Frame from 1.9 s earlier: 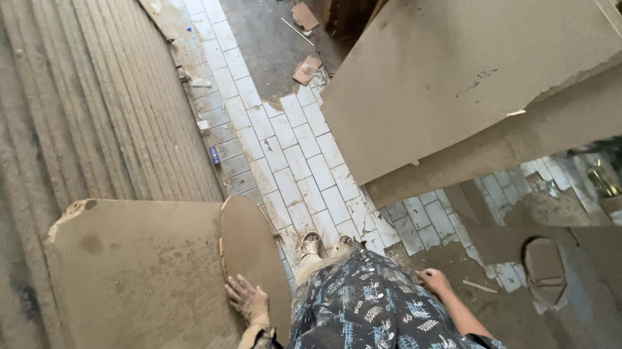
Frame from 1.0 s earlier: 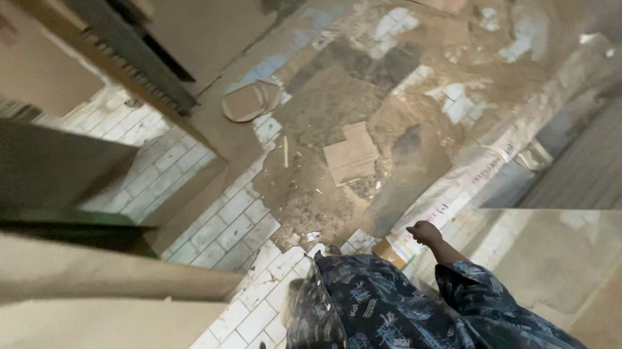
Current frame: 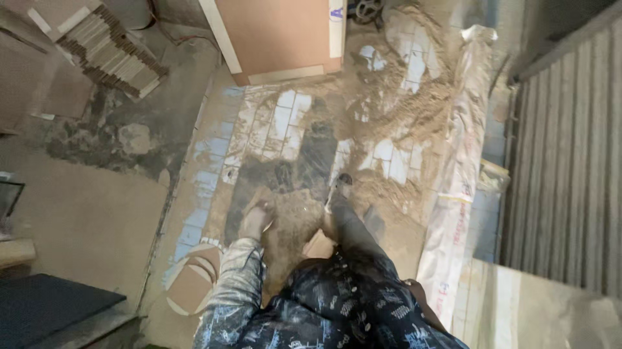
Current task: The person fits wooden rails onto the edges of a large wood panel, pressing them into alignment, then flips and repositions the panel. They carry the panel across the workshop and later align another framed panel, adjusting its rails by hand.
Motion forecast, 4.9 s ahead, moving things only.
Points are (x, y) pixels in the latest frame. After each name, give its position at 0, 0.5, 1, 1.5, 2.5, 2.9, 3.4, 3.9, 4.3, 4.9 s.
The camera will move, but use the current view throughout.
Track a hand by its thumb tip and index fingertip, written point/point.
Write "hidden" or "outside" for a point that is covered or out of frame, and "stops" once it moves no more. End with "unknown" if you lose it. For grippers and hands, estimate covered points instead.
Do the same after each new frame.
square brown wood panel with pale edge rails: (280, 32) (280, 32) (280, 32) (289, 51) hidden hidden outside (429, 19) (432, 2) outside
left hand: (279, 204)/(268, 195) (273, 84)/(259, 75) outside outside unknown
right hand: (390, 266)/(394, 275) (392, 125)/(392, 131) (366, 112)/(368, 119) (344, 82)/(347, 95) (317, 154)/(310, 161) (397, 163)/(387, 171) (529, 83)/(511, 90) (531, 2)/(535, 14) outside outside

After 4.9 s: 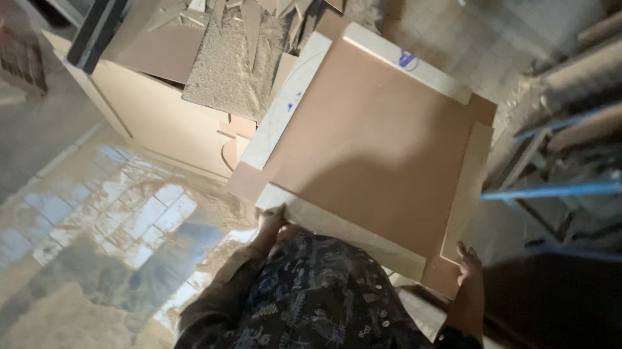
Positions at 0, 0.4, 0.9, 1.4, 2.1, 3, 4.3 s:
square brown wood panel with pale edge rails: (371, 150) (385, 102) (380, 88) (382, 87) (381, 95) (378, 85) (392, 41)
left hand: (287, 196)/(290, 207) (314, 146)/(318, 158) (311, 148)/(313, 162) (313, 142)/(315, 159) (311, 148)/(314, 164) (314, 134)/(313, 150) (318, 84)/(323, 99)
right hand: (458, 236)/(470, 244) (477, 172)/(488, 176) (463, 168)/(465, 162) (466, 165)/(468, 162) (463, 172)/(468, 172) (464, 162)/(470, 164) (468, 127)/(468, 129)

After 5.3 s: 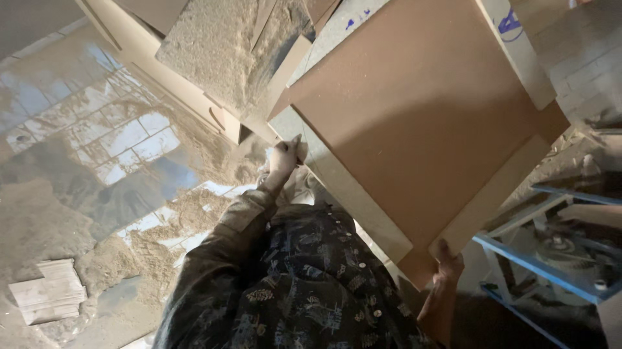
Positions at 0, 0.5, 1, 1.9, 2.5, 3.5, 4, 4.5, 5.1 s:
square brown wood panel with pale edge rails: (418, 111) (416, 110) (414, 107) (411, 108) (413, 108) (407, 97) (427, 83) (406, 112) (396, 123)
left hand: (301, 135)/(299, 149) (301, 132)/(300, 148) (303, 116)/(301, 133) (305, 113)/(298, 126) (308, 115)/(305, 127) (290, 83)/(283, 96) (307, 57)/(303, 69) (289, 117)/(286, 131) (288, 129)/(281, 145)
right hand: (443, 236)/(448, 236) (446, 238)/(451, 237) (442, 238)/(444, 233) (423, 239)/(424, 240) (419, 235)/(418, 234) (391, 235)/(391, 234) (402, 215)/(403, 217) (453, 239)/(434, 226) (439, 230)/(426, 224)

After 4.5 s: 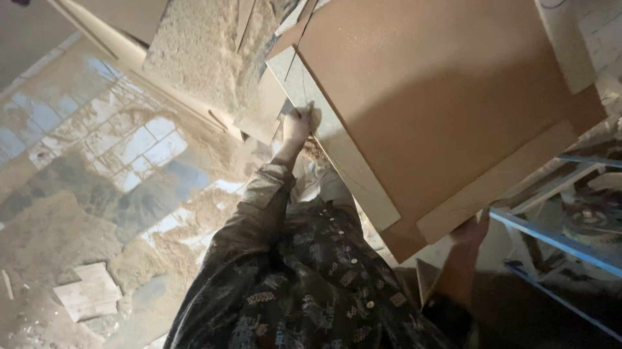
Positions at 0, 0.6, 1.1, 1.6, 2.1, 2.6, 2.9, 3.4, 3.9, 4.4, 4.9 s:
square brown wood panel with pale edge rails: (432, 82) (423, 94) (419, 91) (418, 83) (425, 81) (426, 92) (427, 86) (445, 55) (425, 92) (429, 90) (440, 77)
left hand: (314, 99)/(311, 113) (314, 111)/(306, 128) (313, 105)/(309, 120) (310, 85)/(304, 100) (311, 90)/(310, 95) (310, 92)/(309, 98) (313, 75)/(310, 84) (329, 35)/(326, 43) (306, 88)/(305, 96) (311, 83)/(309, 90) (325, 85)/(316, 83)
right hand: (487, 207)/(466, 196) (471, 199)/(457, 194) (465, 206)/(457, 199) (451, 206)/(440, 198) (432, 210)/(422, 202) (415, 216)/(411, 208) (400, 211)/(410, 201) (428, 191)/(417, 183) (470, 212)/(463, 204) (451, 211)/(445, 204) (455, 192)/(450, 187)

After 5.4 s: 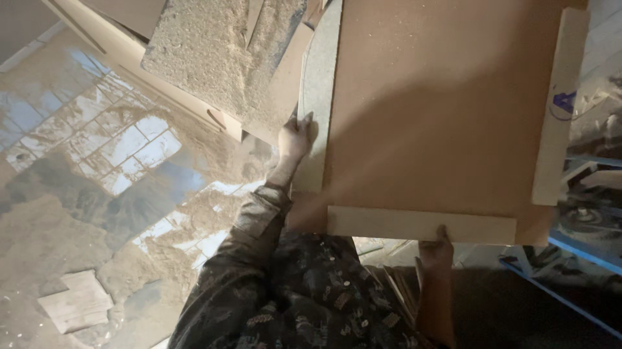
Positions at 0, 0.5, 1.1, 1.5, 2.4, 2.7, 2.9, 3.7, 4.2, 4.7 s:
square brown wood panel with pale edge rails: (442, 97) (446, 87) (452, 85) (440, 89) (431, 100) (431, 99) (429, 96) (447, 79) (452, 66) (467, 37)
left hand: (312, 114)/(306, 123) (322, 88)/(311, 85) (309, 81)/(303, 93) (298, 83)/(292, 97) (291, 44)/(282, 60) (270, 119)/(246, 105) (289, 164)/(292, 166) (297, 118)/(295, 133) (297, 95)/(299, 110) (323, 36)/(318, 55)
right hand: (442, 224)/(442, 216) (436, 208)/(436, 203) (430, 205)/(429, 199) (416, 214)/(413, 208) (401, 225)/(399, 216) (388, 234)/(393, 221) (382, 234)/(385, 228) (383, 207)/(385, 194) (383, 193)/(384, 184) (399, 154)/(397, 146)

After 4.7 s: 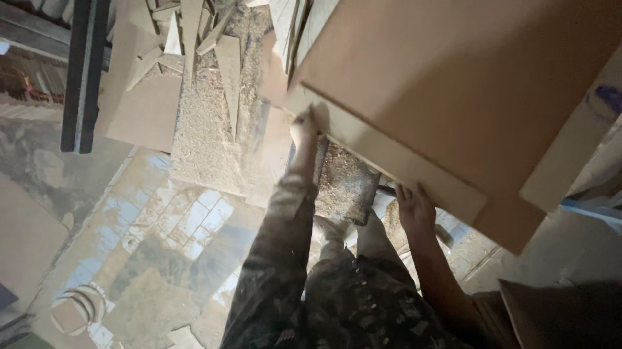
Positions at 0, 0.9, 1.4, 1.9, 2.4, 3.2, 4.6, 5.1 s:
square brown wood panel with pale edge rails: (452, 53) (443, 126) (445, 142) (441, 143) (440, 141) (439, 139) (429, 128) (437, 126)
left hand: (311, 100)/(314, 114) (310, 191)/(315, 200) (312, 183)/(316, 191) (308, 179)/(311, 188) (302, 174)/(303, 182) (321, 180)/(328, 192) (316, 167)/(315, 179) (318, 164)/(316, 178)
right hand: (420, 183)/(419, 174) (581, 249)/(586, 243) (551, 226)/(550, 223) (543, 235)/(545, 238) (530, 249)/(533, 249) (512, 253)/(518, 254) (497, 254)/(493, 252) (500, 247)/(494, 245)

